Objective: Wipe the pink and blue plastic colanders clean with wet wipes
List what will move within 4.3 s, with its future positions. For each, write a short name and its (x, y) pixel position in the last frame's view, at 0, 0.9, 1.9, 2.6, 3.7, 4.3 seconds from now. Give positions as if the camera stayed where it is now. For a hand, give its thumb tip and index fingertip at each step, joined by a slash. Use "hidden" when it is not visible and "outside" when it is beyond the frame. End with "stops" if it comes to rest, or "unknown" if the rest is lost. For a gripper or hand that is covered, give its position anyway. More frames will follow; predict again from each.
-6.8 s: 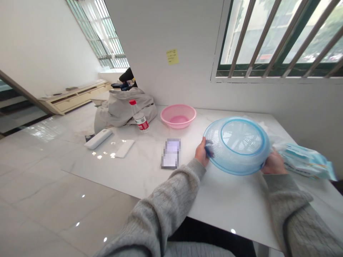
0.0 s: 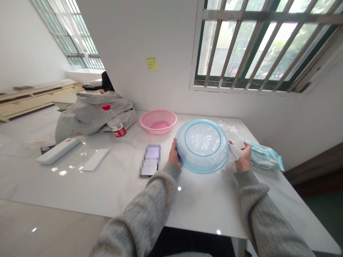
blue plastic colander: (202, 146) (202, 146) (203, 147) (215, 139) (202, 140) (206, 142)
white wet wipe: (235, 148) (234, 150) (228, 151) (228, 147) (217, 150) (219, 154)
left hand: (176, 137)/(183, 136) (177, 139)/(184, 138) (179, 139)/(185, 138) (194, 147)/(199, 148) (193, 145)/(193, 143) (196, 148)/(199, 148)
right hand: (228, 143)/(241, 142) (228, 143)/(226, 145) (232, 143)/(225, 143) (224, 149)/(229, 135) (220, 148)/(218, 141) (220, 150)/(223, 141)

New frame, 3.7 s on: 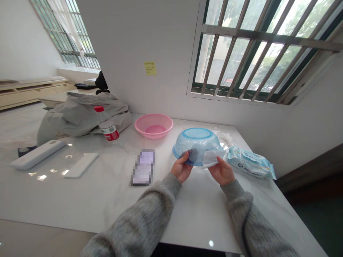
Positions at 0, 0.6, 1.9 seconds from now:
blue plastic colander: (198, 147) (201, 149) (213, 148)
white wet wipe: (212, 158) (214, 162) (230, 165)
left hand: (189, 151)/(189, 150) (192, 155)/(195, 155) (184, 153)/(192, 155)
right hand: (215, 156)/(214, 149) (216, 158)/(218, 149) (238, 150)/(234, 143)

